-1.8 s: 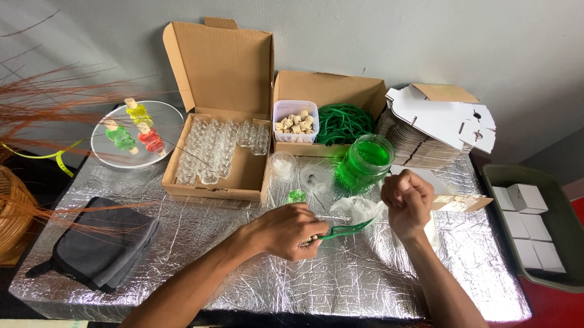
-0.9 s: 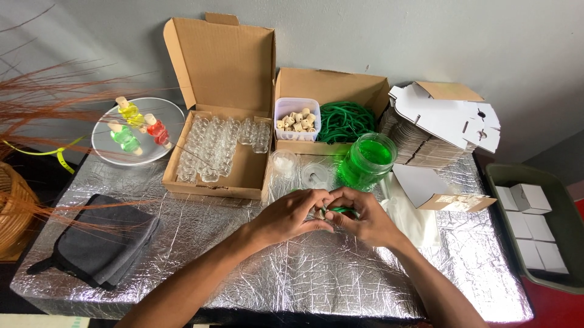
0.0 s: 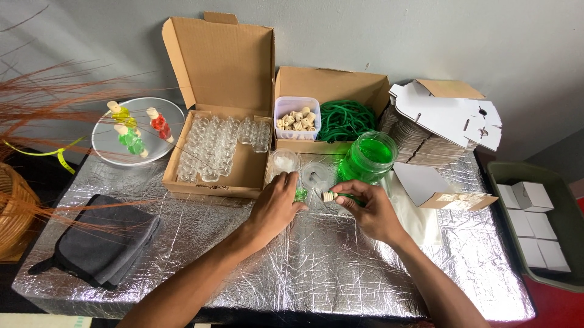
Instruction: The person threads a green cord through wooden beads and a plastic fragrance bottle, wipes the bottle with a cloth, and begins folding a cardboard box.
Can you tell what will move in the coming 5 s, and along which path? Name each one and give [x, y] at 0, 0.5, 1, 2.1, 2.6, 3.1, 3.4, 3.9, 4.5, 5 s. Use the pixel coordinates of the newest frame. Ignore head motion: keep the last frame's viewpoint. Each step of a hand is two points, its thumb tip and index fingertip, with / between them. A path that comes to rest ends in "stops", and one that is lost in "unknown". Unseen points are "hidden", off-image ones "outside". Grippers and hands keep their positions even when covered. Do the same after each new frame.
green cord with wooden cap: [336, 196] [348, 190] [341, 192] [354, 226] [352, 228] [352, 229] [355, 232] [359, 236] [350, 228] [355, 235]
small glass bottle of green fragrance: [299, 194] [302, 191] [309, 185] [317, 197] [315, 195] [317, 196] [320, 200] [321, 195] [320, 195] [315, 192]
left hand: [305, 203]/[296, 178] [307, 199]/[305, 191] [317, 192]/[316, 182] [319, 199]/[320, 192] [322, 201]/[322, 190] [331, 211]/[329, 191] [326, 217]/[331, 194] [323, 205]/[333, 177] [323, 208]/[328, 184] [319, 203]/[324, 184]
right hand: [335, 200]/[330, 190] [346, 191]/[342, 188] [332, 197]/[328, 187] [334, 198]/[331, 195] [331, 206]/[330, 195] [334, 203]/[334, 192] [334, 203]/[334, 193] [336, 199]/[332, 188] [334, 206]/[337, 191] [336, 201]/[333, 194]

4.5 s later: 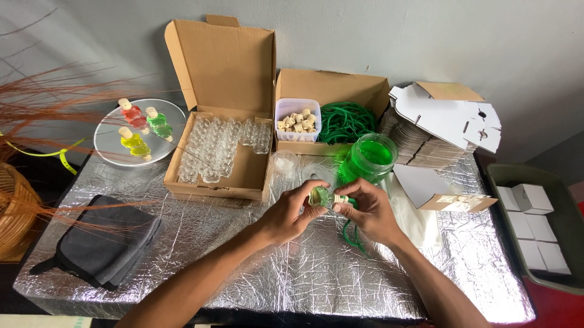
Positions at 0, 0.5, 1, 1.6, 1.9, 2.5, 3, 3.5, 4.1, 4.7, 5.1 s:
green cord with wooden cap: [350, 230] [355, 237] [352, 234] [353, 236] [352, 242] [344, 216] [356, 246] [361, 249] [363, 249] [365, 248] [370, 249]
small glass bottle of green fragrance: [320, 197] [315, 194] [315, 191] [318, 198] [313, 202] [313, 207] [317, 198] [319, 194] [323, 195] [319, 196] [317, 196]
left hand: [323, 209]/[328, 186] [320, 205]/[324, 186] [318, 202]/[328, 184] [321, 211]/[325, 192] [319, 204]/[305, 222] [317, 189]/[301, 229] [325, 202]/[314, 199] [318, 198]/[326, 180] [318, 191]/[326, 192] [320, 207]/[323, 189] [326, 204]/[328, 198]
right hand: [334, 208]/[337, 193] [336, 203]/[334, 196] [337, 199]/[329, 189] [336, 205]/[331, 199] [328, 211]/[321, 201] [322, 219]/[325, 210] [331, 203]/[327, 210] stops

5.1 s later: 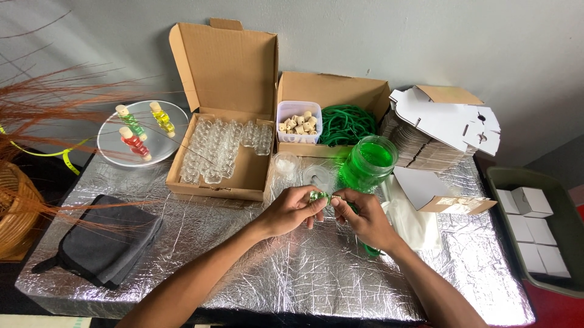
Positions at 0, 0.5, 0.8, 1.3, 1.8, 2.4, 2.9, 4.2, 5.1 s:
green cord with wooden cap: [370, 250] [343, 206] [344, 206] [346, 208] [346, 208] [347, 209] [336, 206] [345, 216] [348, 223]
small glass bottle of green fragrance: [318, 197] [316, 201] [322, 205] [318, 204] [319, 204] [319, 202] [319, 206] [321, 217] [319, 222]
left hand: [327, 205]/[329, 199] [323, 200]/[318, 221] [329, 213]/[326, 205] [333, 216]/[331, 201] [329, 216]/[328, 212] [326, 207]/[325, 215] [322, 199]/[326, 214] [331, 227]/[328, 214] [331, 236]/[332, 240]
right hand: [332, 200]/[330, 211] [327, 207]/[323, 202] [335, 198]/[336, 218] [332, 204]/[331, 219] [333, 203]/[332, 214] [334, 206]/[335, 219] [332, 208]/[326, 205] [331, 209]/[342, 230] [329, 221]/[341, 234]

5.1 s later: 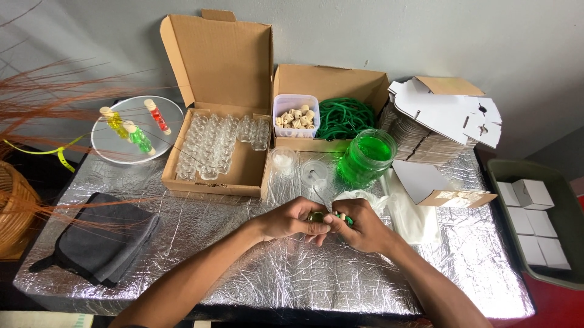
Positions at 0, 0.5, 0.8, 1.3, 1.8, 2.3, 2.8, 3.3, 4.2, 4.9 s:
green cord with wooden cap: [346, 219] [345, 219] [349, 222] [347, 226] [345, 216] [342, 220] [344, 213] [351, 217] [344, 201] [334, 210]
small glass bottle of green fragrance: [317, 218] [317, 218] [319, 223] [320, 226] [318, 219] [316, 225] [316, 218] [323, 221] [317, 211] [328, 239]
left hand: [328, 232]/[329, 236] [333, 232]/[333, 230] [333, 239]/[332, 240] [337, 245]/[325, 239] [331, 238]/[321, 232] [332, 239]/[317, 236] [330, 230]/[325, 221] [336, 240]/[322, 231] [322, 221]/[317, 215] [338, 237]/[337, 224]
right hand: [326, 216]/[338, 230] [325, 217]/[346, 232] [326, 220]/[348, 233] [323, 218]/[343, 240] [329, 219]/[335, 227] [324, 220]/[337, 237] [321, 208]/[336, 230] [332, 211]/[345, 229] [356, 179]/[367, 203] [341, 194]/[340, 214]

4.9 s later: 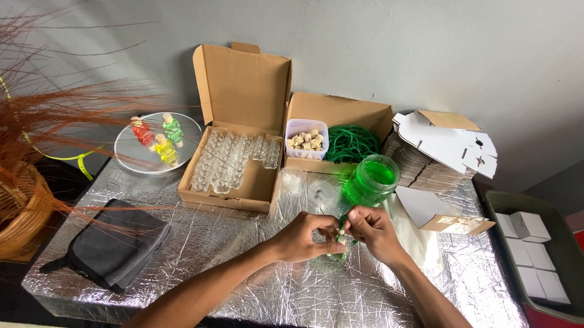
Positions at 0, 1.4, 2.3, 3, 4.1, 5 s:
green cord with wooden cap: [343, 226] [350, 216] [341, 224] [339, 227] [319, 235] [317, 228]
small glass bottle of green fragrance: [337, 253] [324, 245] [320, 245] [321, 247] [321, 238] [320, 236]
crumpled white wiping cloth: [369, 219] [369, 219] [369, 219] [365, 228] [339, 243] [331, 239]
left hand: [346, 251]/[345, 239] [336, 239]/[339, 237] [335, 236]/[333, 240] [335, 238]/[333, 240] [320, 230]/[314, 234] [322, 231]/[307, 228]
right hand: [349, 212]/[348, 231] [376, 198]/[370, 216] [353, 219]/[352, 216] [364, 210]/[366, 221] [347, 246]/[334, 231] [331, 240]/[323, 225]

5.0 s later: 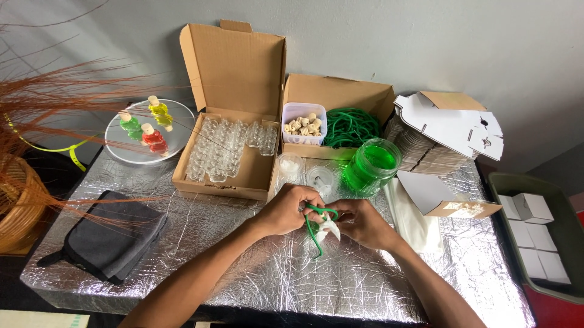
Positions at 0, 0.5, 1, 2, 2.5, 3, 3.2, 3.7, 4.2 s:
crumpled white wiping cloth: [328, 229] [321, 236] [324, 221] [312, 243] [323, 233] [320, 234] [324, 225] [318, 232] [320, 231]
left hand: [320, 219]/[305, 217] [322, 222]/[304, 217] [321, 225]/[303, 218] [312, 220]/[297, 215] [310, 226]/[302, 221] [321, 226]/[303, 218] [320, 221]/[302, 218] [316, 212]/[298, 208] [312, 223]/[298, 216]
right hand: [330, 229]/[321, 213] [322, 234]/[321, 216] [330, 219]/[320, 217] [317, 238]/[319, 234] [333, 222]/[328, 216] [324, 230]/[318, 215] [328, 226]/[323, 209] [325, 231]/[319, 219] [327, 228]/[317, 217]

